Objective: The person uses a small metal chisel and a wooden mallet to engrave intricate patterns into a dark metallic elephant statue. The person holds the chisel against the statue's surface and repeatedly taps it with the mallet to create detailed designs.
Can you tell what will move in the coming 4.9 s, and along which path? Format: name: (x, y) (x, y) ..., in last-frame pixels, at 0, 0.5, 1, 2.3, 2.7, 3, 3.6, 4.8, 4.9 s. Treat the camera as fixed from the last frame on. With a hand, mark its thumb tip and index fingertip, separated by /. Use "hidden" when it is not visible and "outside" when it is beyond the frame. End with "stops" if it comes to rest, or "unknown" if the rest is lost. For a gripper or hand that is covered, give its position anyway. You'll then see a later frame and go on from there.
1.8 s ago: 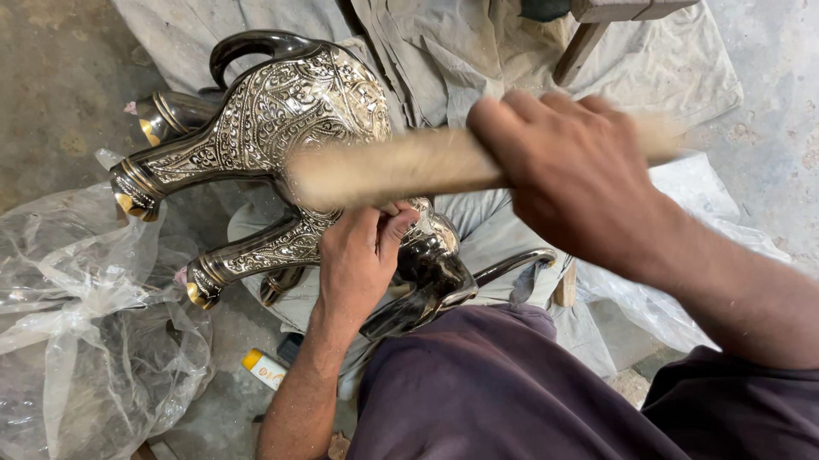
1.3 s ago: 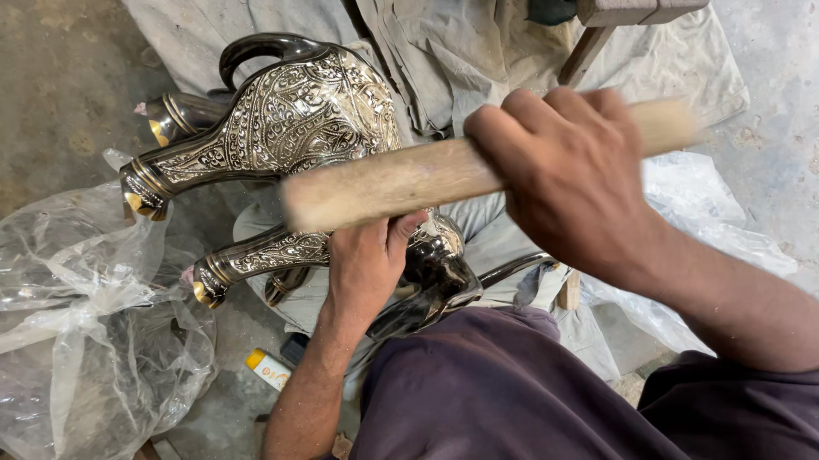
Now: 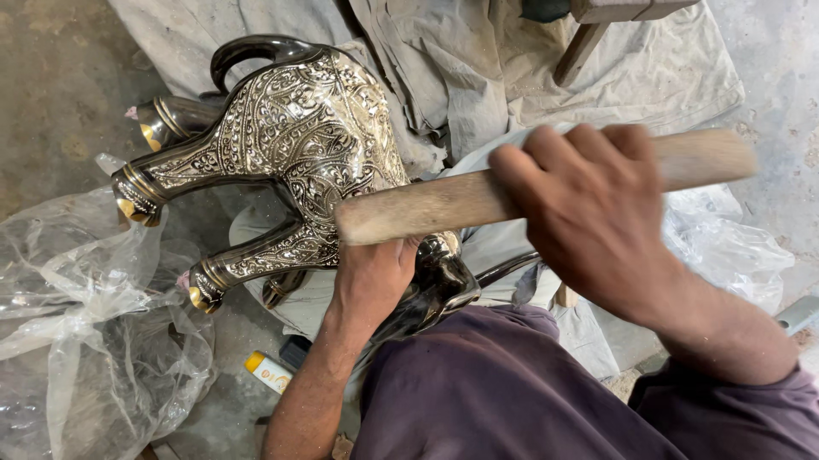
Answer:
flat wooden mallet stick: (546, 187) (607, 194) (584, 198) (414, 257) (316, 321) (448, 223) (316, 320) (407, 247) (515, 166)
left hand: (423, 234)/(412, 221) (324, 254)/(297, 248) (326, 264)/(305, 261) (350, 253)/(332, 250) (351, 252)/(336, 249) (354, 253)/(340, 248) (358, 255)/(345, 250) (344, 273)/(338, 265) (343, 275)/(338, 267)
right hand: (517, 166)/(513, 163) (561, 224)/(598, 206) (559, 244)/(585, 178) (267, 293)/(258, 286) (293, 287)/(303, 267) (286, 272)/(312, 261) (302, 295)/(294, 278) (397, 225)/(410, 194) (396, 205)/(428, 172)

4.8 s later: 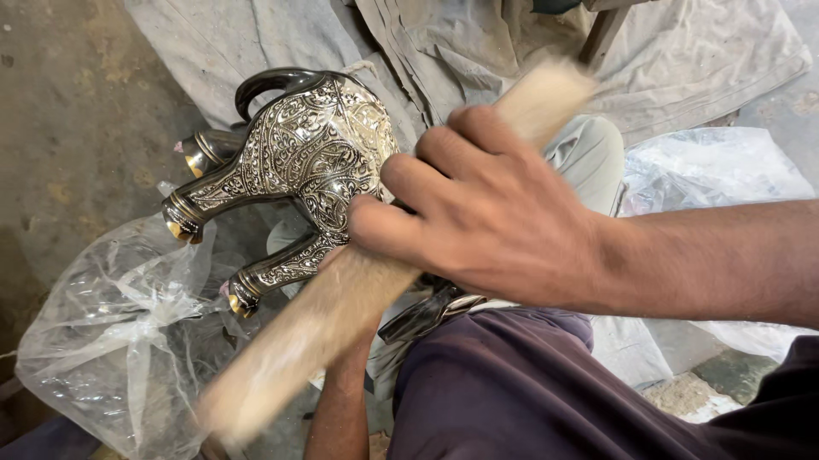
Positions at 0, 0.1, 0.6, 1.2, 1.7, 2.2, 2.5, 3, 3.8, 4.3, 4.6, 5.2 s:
flat wooden mallet stick: (399, 245) (491, 167) (443, 205) (528, 137) (429, 201) (402, 215) (396, 208) (408, 207) (533, 161) (608, 188) (584, 190) (583, 172)
small metal chisel: hidden hidden hidden hidden hidden hidden hidden hidden hidden (280, 331) (288, 334) (295, 319)
left hand: (374, 266)/(368, 260) (374, 268)/(368, 262) (376, 273)/(354, 253) (366, 275)/(365, 266) (370, 270)/(371, 260) (376, 261)/(376, 263) (374, 270)/(374, 258) (376, 257)/(367, 241) (382, 246)/(377, 229) (291, 323)/(264, 318) (300, 331)/(277, 321) (329, 314)/(287, 297)
right hand: (392, 226)/(396, 199) (389, 209)/(409, 179) (405, 199)/(417, 181) (397, 184)/(435, 160) (431, 165)/(437, 156) (429, 177)/(447, 155) (431, 167)/(443, 141) (446, 172)/(459, 153) (477, 158)/(487, 156) (572, 195)/(590, 186) (556, 192)/(574, 181) (557, 193)/(580, 182)

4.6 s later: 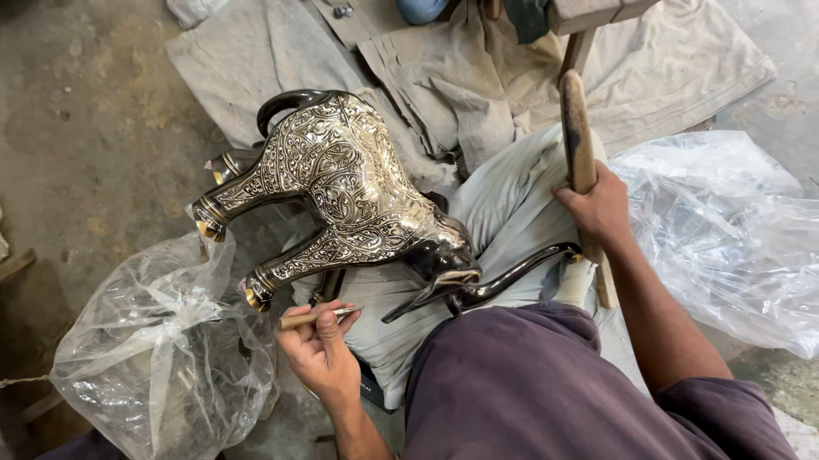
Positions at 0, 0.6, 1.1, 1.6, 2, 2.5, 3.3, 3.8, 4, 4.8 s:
flat wooden mallet stick: (585, 185) (579, 167) (577, 176) (547, 149) (508, 175) (505, 181) (512, 161) (521, 163) (515, 173) (534, 177)
small metal chisel: (316, 317) (321, 300) (413, 204) (437, 198) (436, 197) (439, 198) (445, 194) (451, 195) (450, 199) (455, 202)
left hand: (326, 313)/(307, 307) (350, 296)/(314, 282) (428, 215)/(415, 187) (445, 211)/(438, 188) (444, 211)/(437, 191) (447, 211)/(438, 193) (450, 210)/(443, 187) (456, 212)/(452, 186) (452, 218)/(449, 193) (454, 217)/(455, 188)
right hand: (558, 189)/(575, 178) (557, 188)/(579, 177) (563, 220)/(586, 181) (557, 215)/(558, 180) (548, 206)/(545, 175) (548, 212)/(545, 180) (532, 212)/(535, 179) (531, 227)/(532, 189) (531, 235)/(533, 195) (522, 245)/(540, 211)

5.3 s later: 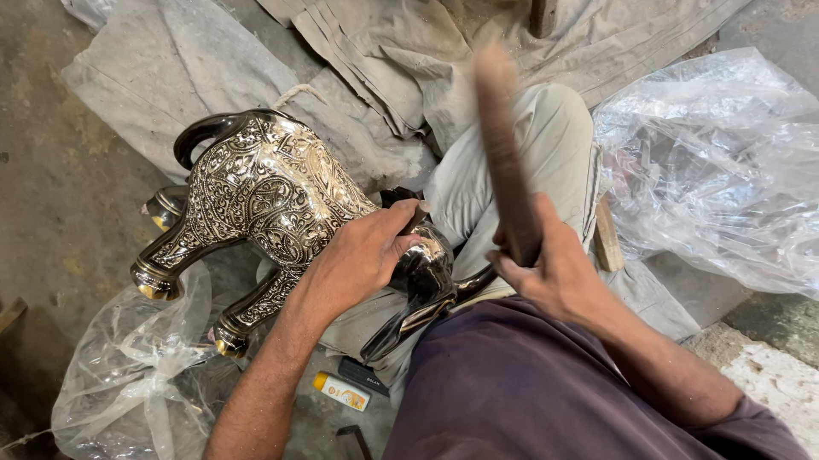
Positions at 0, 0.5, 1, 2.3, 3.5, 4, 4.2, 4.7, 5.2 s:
flat wooden mallet stick: (508, 172) (475, 208) (496, 193) (541, 186) (512, 222) (552, 207) (558, 205) (524, 231) (554, 215)
small metal chisel: (417, 217) (417, 223) (418, 224) (401, 237) hidden (412, 238) stops
left hand: (418, 240)/(416, 206) (418, 244)/(415, 218) (417, 247)/(417, 213) (403, 257)/(408, 211) (409, 258)/(414, 219) (406, 262)/(414, 221) (402, 262)/(416, 221) stops
right hand: (503, 259)/(514, 217) (508, 242)/(513, 197) (497, 250)/(508, 208) (520, 243)/(541, 213) (537, 232)/(527, 197) (525, 243)/(528, 213) (530, 241)/(537, 211) (540, 239)/(540, 204) (539, 242)/(543, 208)

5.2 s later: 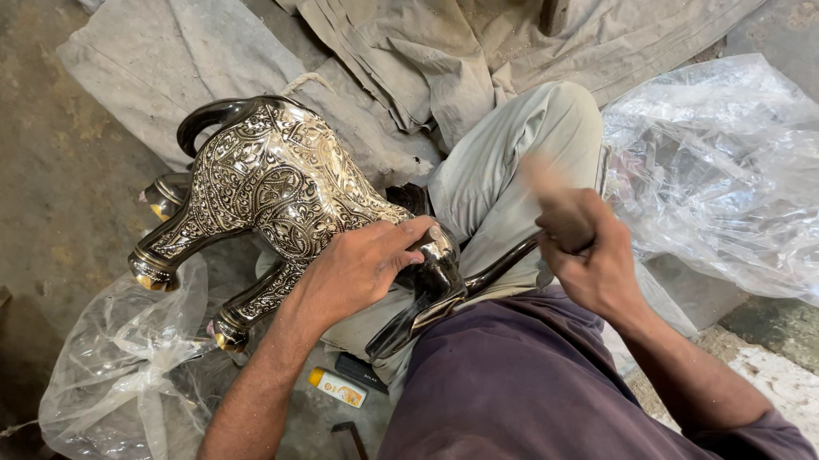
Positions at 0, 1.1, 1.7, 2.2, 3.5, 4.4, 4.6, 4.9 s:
flat wooden mallet stick: (563, 215) (516, 192) (524, 200) (507, 206) (507, 205) (561, 181) (578, 181) (556, 181)
small metal chisel: (422, 238) (370, 261) hidden hidden (389, 256) (289, 342) (272, 354) (320, 332)
left hand: (406, 257)/(432, 220) (392, 263)/(372, 249) (392, 267)/(378, 246) (390, 265)/(382, 246) (390, 266)/(391, 236) (324, 319)/(294, 314) (295, 334)/(264, 339) (342, 314)/(305, 320)
right hand: (547, 242)/(553, 207) (529, 222)/(516, 171) (529, 195)/(503, 171) (522, 203)/(508, 171) (548, 220)/(519, 182) (585, 208)/(596, 163) (571, 227)/(601, 201) (558, 240)/(575, 175)

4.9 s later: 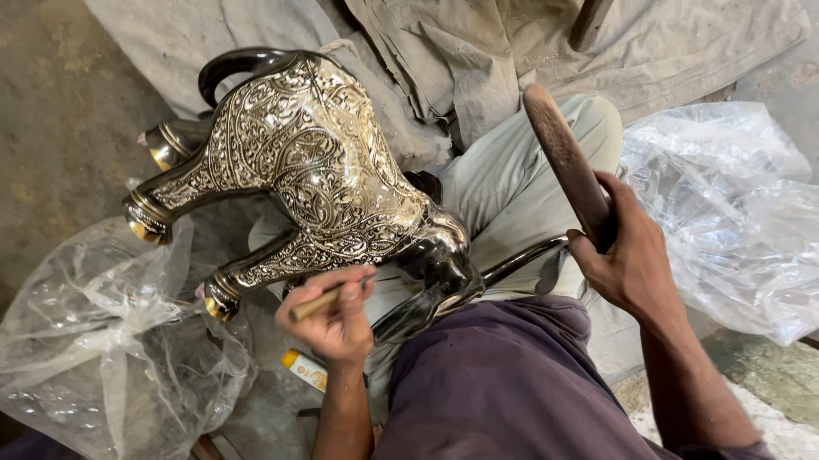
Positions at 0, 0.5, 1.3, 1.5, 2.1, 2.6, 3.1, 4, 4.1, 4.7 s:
flat wooden mallet stick: (578, 179) (525, 246) (450, 281) (478, 274) (524, 228) (554, 227) (589, 205) (553, 226) (548, 231) (553, 237)
small metal chisel: (328, 298) hidden hidden hidden (312, 280) (455, 201) (476, 193) (477, 200) stops
left hand: (352, 283)/(313, 284) (394, 267)/(367, 248) (375, 283)/(364, 256) (381, 289)/(356, 259) (345, 276)/(313, 258) (449, 221)/(458, 177) (458, 217)/(469, 187) (456, 219)/(469, 193) stops
right hand: (573, 237)/(598, 176) (525, 242)/(476, 212) (473, 265)/(418, 234) (473, 277)/(424, 234) (573, 226)/(573, 161) (553, 272)/(565, 251) (537, 250)/(553, 238) (543, 263)/(559, 248) (539, 261)/(557, 255) (537, 275)/(555, 260)

